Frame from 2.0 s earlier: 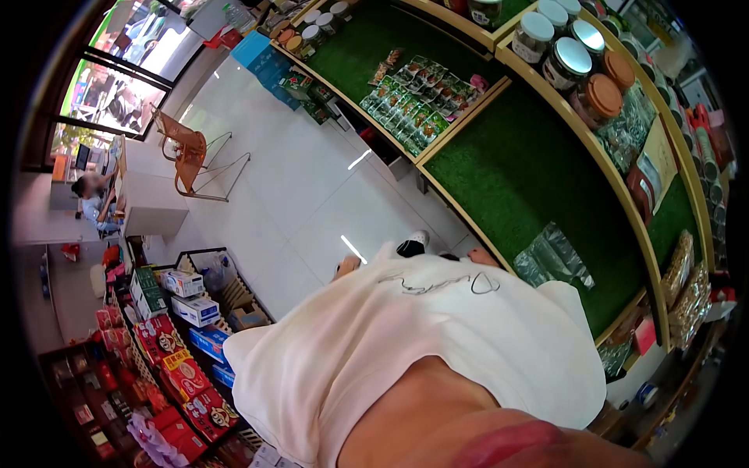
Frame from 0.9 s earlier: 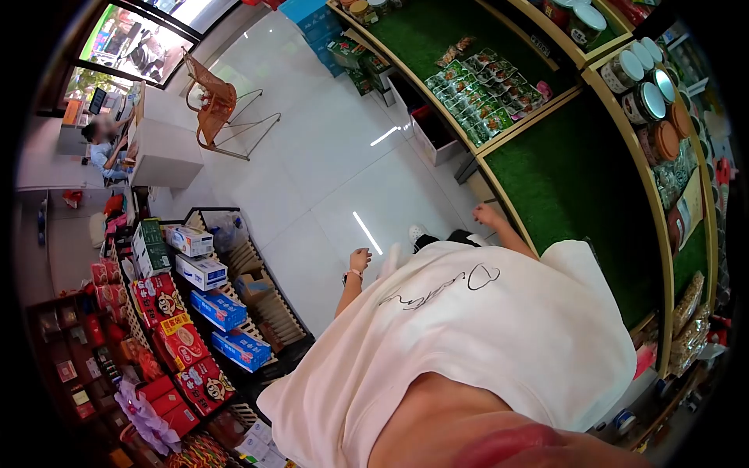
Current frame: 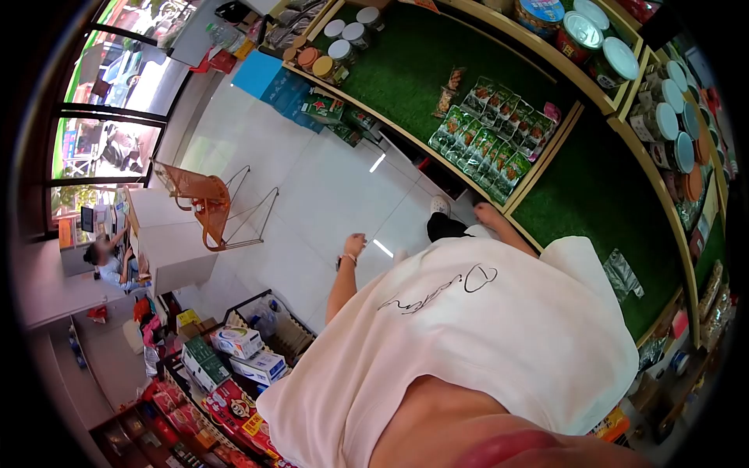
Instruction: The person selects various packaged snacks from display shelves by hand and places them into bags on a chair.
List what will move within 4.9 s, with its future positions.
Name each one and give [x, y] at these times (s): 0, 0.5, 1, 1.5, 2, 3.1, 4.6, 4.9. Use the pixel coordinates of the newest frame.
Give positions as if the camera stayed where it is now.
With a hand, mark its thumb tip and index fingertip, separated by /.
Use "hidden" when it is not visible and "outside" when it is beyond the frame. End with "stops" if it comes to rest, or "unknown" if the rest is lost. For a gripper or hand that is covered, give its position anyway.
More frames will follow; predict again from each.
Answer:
green snack packet: [447, 129] [447, 129] [447, 129] [443, 124] [481, 196] [481, 389] [574, 441] [577, 450]
left hand: [364, 236]/[364, 234] [402, 173]/[403, 175] [435, 138]/[435, 140] [434, 127]/[433, 127] [461, 183]/[463, 189] [480, 384]/[469, 379] [577, 444]/[571, 440] [579, 452]/[574, 449]
right hand: [473, 209]/[474, 211] [455, 182]/[457, 188] [442, 161]/[442, 161] [440, 145]/[437, 151] [464, 203]/[451, 203] [472, 391]/[474, 379] [573, 446]/[572, 439] [576, 456]/[574, 450]

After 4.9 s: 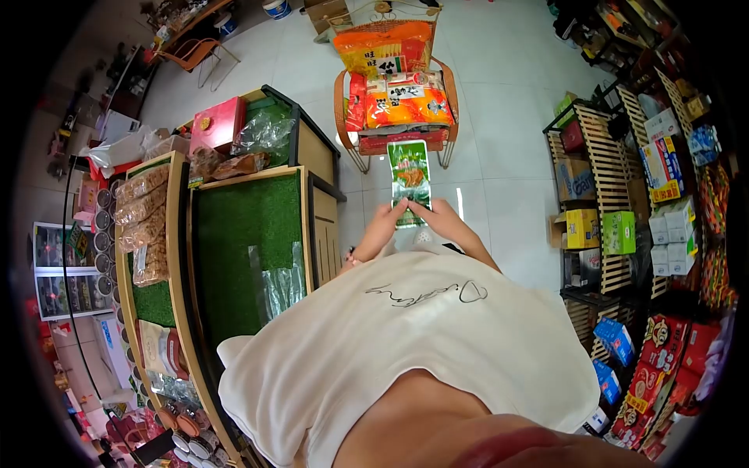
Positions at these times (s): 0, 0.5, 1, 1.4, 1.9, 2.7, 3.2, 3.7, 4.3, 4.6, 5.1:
green snack packet: [410, 183] [417, 151] [389, 96] [373, 100] [374, 84] [374, 84] [374, 84] [374, 84] [374, 84] hidden hidden
left hand: [404, 201]/[411, 210] [412, 155]/[419, 167] [380, 92]/[386, 106] [370, 94]/[368, 104] [371, 85]/[366, 96] [340, 118]/[341, 125] [360, 139]/[364, 143] [394, 177]/[397, 181] [407, 262]/[410, 261] [438, 315]/[440, 314] [461, 332]/[461, 329]
right hand: [412, 206]/[411, 210] [418, 161]/[418, 170] [388, 97]/[389, 107] [373, 102]/[378, 109] [374, 84]/[383, 93] [401, 102]/[407, 107] [410, 104]/[414, 107] [420, 116]/[424, 117] [388, 176]/[390, 176] [373, 239]/[375, 238] [382, 305]/[380, 301]

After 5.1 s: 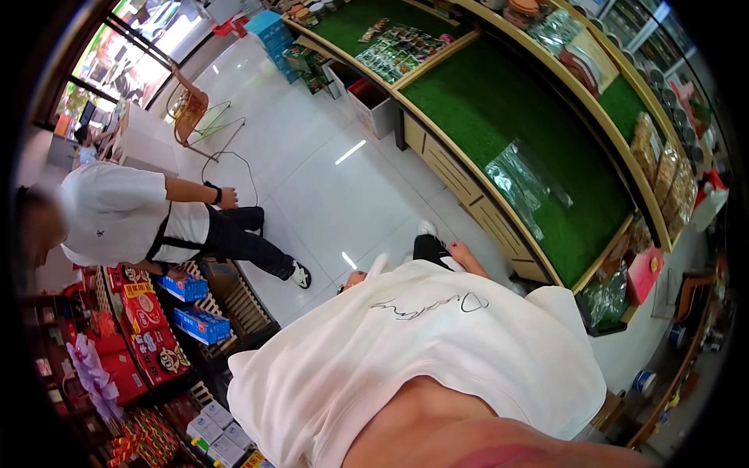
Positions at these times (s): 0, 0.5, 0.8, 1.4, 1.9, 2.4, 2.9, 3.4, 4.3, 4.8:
green snack packet: [396, 70] [396, 70] [396, 70] [396, 70] [396, 70] [403, 70] [402, 55] [439, 114] [453, 270] [537, 360]
left hand: [364, 272]/[364, 272] [349, 226]/[350, 229] [336, 163]/[338, 168] [370, 89]/[371, 91] [387, 69]/[387, 71] [397, 74]/[390, 76] [404, 58]/[400, 61] [427, 110]/[424, 116] [445, 255]/[437, 256] [533, 347]/[525, 344]
right hand: [447, 246]/[449, 247] [443, 194]/[445, 197] [409, 135]/[411, 139] [401, 92]/[401, 97] [394, 64]/[394, 69] [394, 66]/[391, 70] [406, 80]/[404, 83] [420, 116]/[408, 117] [439, 263]/[440, 253] [531, 355]/[525, 344]

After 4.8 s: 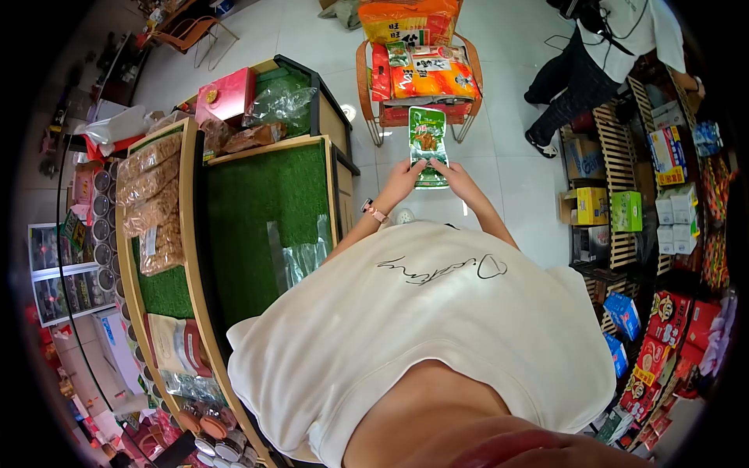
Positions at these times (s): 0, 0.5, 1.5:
green snack packet: [428, 146] [401, 135] [411, 46]
left hand: [424, 164]/[426, 168] [400, 145]/[405, 150] [408, 53]/[401, 57]
right hand: [434, 161]/[428, 170] [410, 144]/[408, 157] [418, 54]/[418, 60]

